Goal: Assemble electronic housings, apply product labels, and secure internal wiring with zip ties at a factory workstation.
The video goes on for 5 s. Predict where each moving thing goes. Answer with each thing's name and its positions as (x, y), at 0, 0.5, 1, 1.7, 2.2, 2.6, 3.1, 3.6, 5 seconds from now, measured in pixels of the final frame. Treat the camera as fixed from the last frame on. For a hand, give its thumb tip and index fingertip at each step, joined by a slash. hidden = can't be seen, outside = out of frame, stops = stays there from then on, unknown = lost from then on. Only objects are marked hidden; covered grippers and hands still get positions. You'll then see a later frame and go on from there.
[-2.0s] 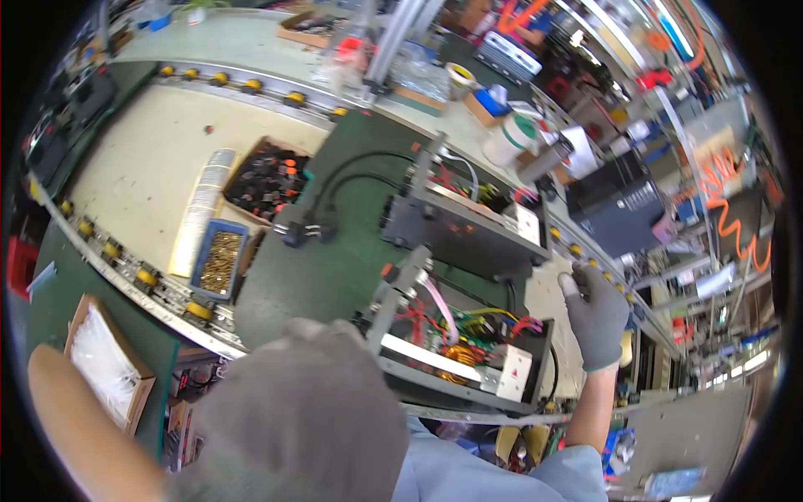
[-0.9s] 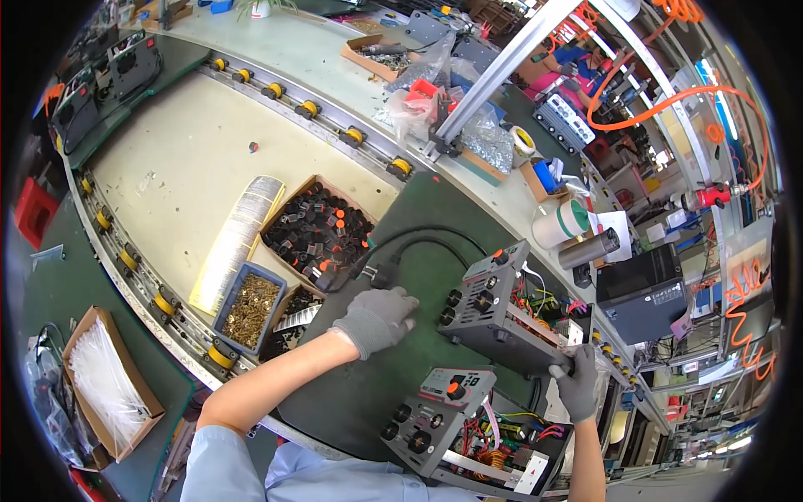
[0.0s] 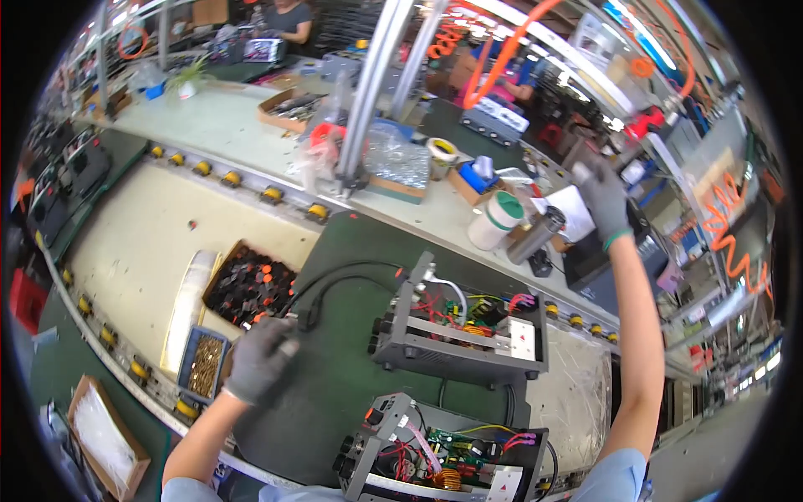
red pneumatic screwdriver: (641, 124) hidden hidden (672, 389) (657, 388) (660, 394) (692, 386) (682, 357) (656, 347)
left hand: (296, 348)/(291, 323) (212, 359)/(212, 349) (206, 344)/(211, 345) (205, 345)/(208, 327) (189, 353)/(199, 340) (232, 337)/(247, 329) (531, 353)/(522, 372) (534, 348)/(517, 369) (491, 334)/(492, 326)

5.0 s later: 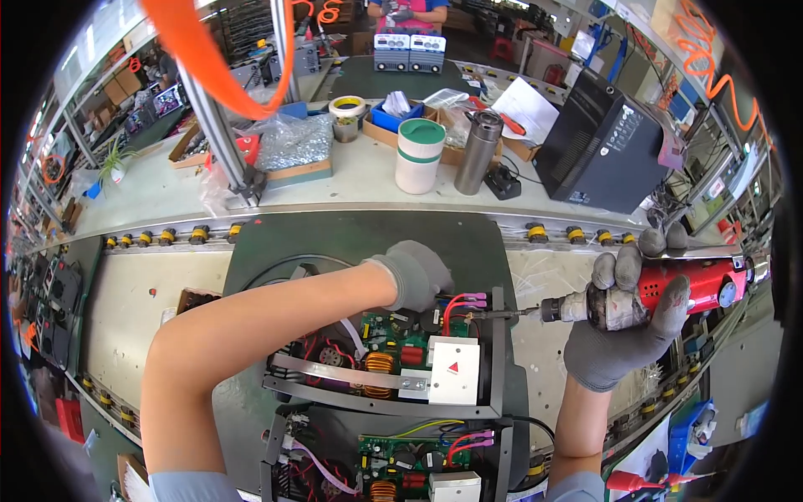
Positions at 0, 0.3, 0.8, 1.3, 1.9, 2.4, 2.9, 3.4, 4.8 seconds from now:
red pneumatic screwdriver: (665, 291) (665, 295) (659, 295) (639, 290) (604, 285) (590, 273) (562, 246) (563, 249) (678, 322)
left hand: (431, 302)/(436, 289) (470, 286)/(466, 277) (430, 306)/(416, 294) (447, 288)/(435, 290) (438, 305)/(442, 306) (446, 305)/(450, 307) (442, 308)/(442, 313) (440, 307)/(440, 310) (465, 297)/(483, 294)
right hand: (683, 289)/(676, 229) (683, 293)/(676, 242) (677, 296)/(672, 244) (625, 292)/(622, 238) (546, 291)/(566, 239) (516, 283)/(550, 229) (484, 276)/(509, 228) (482, 279)/(515, 221) (669, 323)/(683, 255)

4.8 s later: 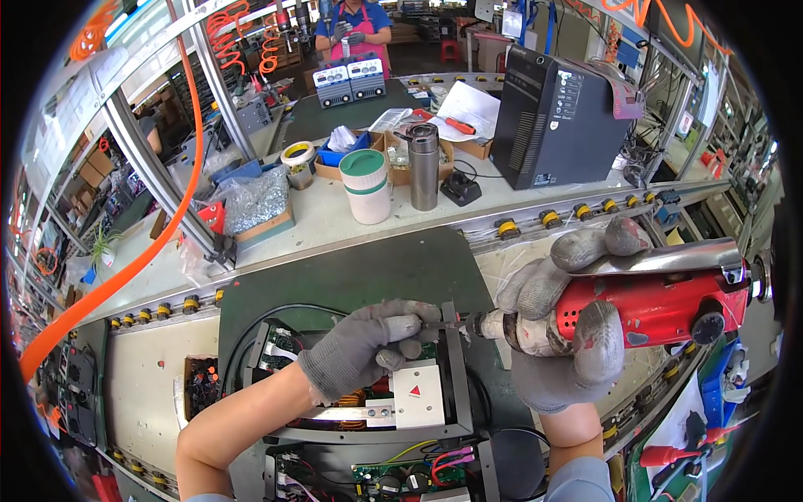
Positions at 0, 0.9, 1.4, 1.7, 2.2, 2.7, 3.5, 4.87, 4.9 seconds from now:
red pneumatic screwdriver: (630, 311) (622, 318) (580, 279) (551, 262) (505, 255) (498, 253) (471, 256) (444, 251) (444, 254)
left hand: (412, 322)/(434, 314) (410, 315)/(420, 321) (401, 339)/(400, 329) (406, 333)/(403, 328) (405, 337)/(401, 334) (404, 337)/(401, 333) (403, 330)/(408, 323) (392, 334)/(401, 329) (392, 335)/(401, 328)
right hand: (609, 320)/(625, 221) (569, 330)/(589, 231) (531, 294)/(546, 226) (466, 301)/(506, 216) (421, 303)/(449, 234) (413, 305)/(437, 239) (391, 315)/(410, 251) (397, 296)/(406, 251) (397, 297)/(406, 251)

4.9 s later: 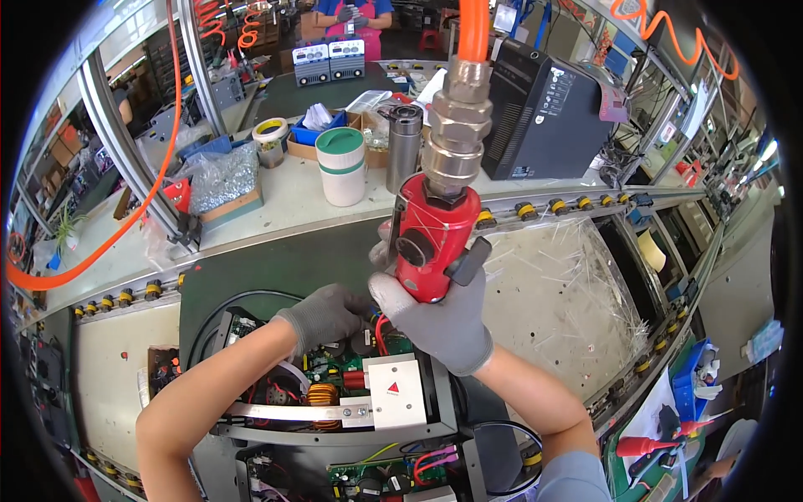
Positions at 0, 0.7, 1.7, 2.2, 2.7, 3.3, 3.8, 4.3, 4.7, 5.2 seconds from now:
red pneumatic screwdriver: (433, 238) (425, 231) (474, 241) (494, 223) (497, 209) (638, 235) (693, 281) (671, 280) (643, 273) (552, 254)
left hand: (364, 323)/(372, 316) (370, 319)/(380, 317) (375, 328)/(375, 321) (380, 326)/(382, 318) (381, 320)/(382, 318) (403, 300)/(413, 312) (402, 304)/(419, 329) (401, 298)/(413, 331) (372, 275)/(368, 277) (379, 331)/(373, 310)
right hand: (379, 285)/(390, 233) (360, 287)/(378, 241) (384, 296)/(396, 240) (400, 286)/(422, 218) (397, 269)/(431, 196) (615, 235)/(597, 150) (684, 283)/(670, 182) (652, 292)/(643, 191) (612, 275)/(601, 177) (465, 294)/(498, 205)

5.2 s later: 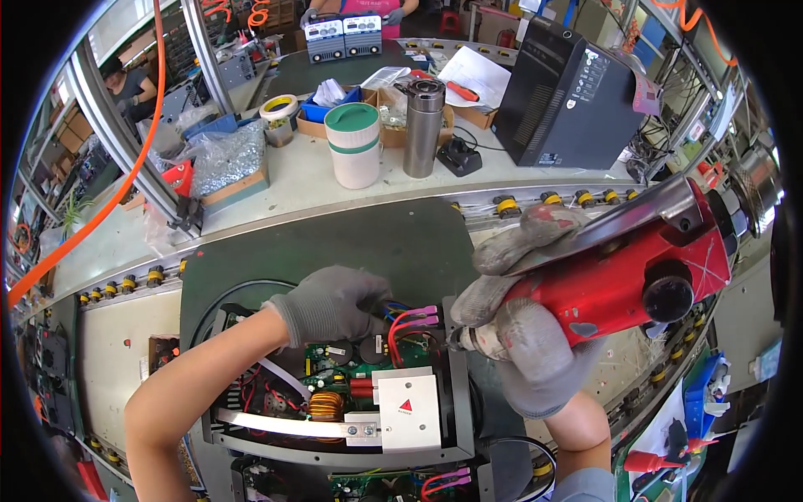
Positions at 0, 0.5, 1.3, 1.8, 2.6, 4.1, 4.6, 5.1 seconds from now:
red pneumatic screwdriver: (609, 274) (572, 249) (523, 230) (481, 226) (486, 228) (506, 228) (464, 239) (442, 224)
left hand: (392, 333)/(386, 308) (391, 326)/(378, 313) (390, 323)/(383, 312) (392, 315)/(384, 307) (387, 319)/(386, 308) stops
right hand: (503, 318)/(543, 204) (435, 308)/(490, 203) (413, 286)/(449, 216) (388, 293)/(412, 213) (398, 287)/(417, 223) (410, 289)/(440, 215) (370, 305)/(400, 251) (381, 282)/(406, 239)

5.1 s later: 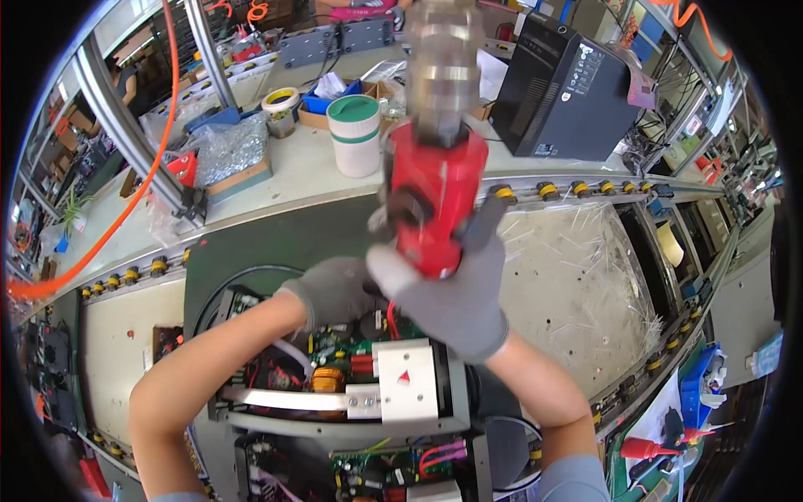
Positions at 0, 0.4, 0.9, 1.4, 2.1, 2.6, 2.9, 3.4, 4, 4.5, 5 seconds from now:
red pneumatic screwdriver: (433, 201) (735, 360) hidden hidden hidden (663, 491) (665, 476) (652, 484) (632, 499) (599, 501) (565, 475)
left hand: (383, 300)/(387, 291) (339, 386)/(359, 355) outside/(414, 494) outside/(406, 495) outside (361, 406)/(367, 395) (384, 396)/(387, 381) (379, 425)/(372, 403) (400, 421)/(398, 409) (411, 418)/(398, 408) (417, 419)/(404, 409)
right hand: (378, 253)/(401, 214) (738, 375)/(738, 244) unknown

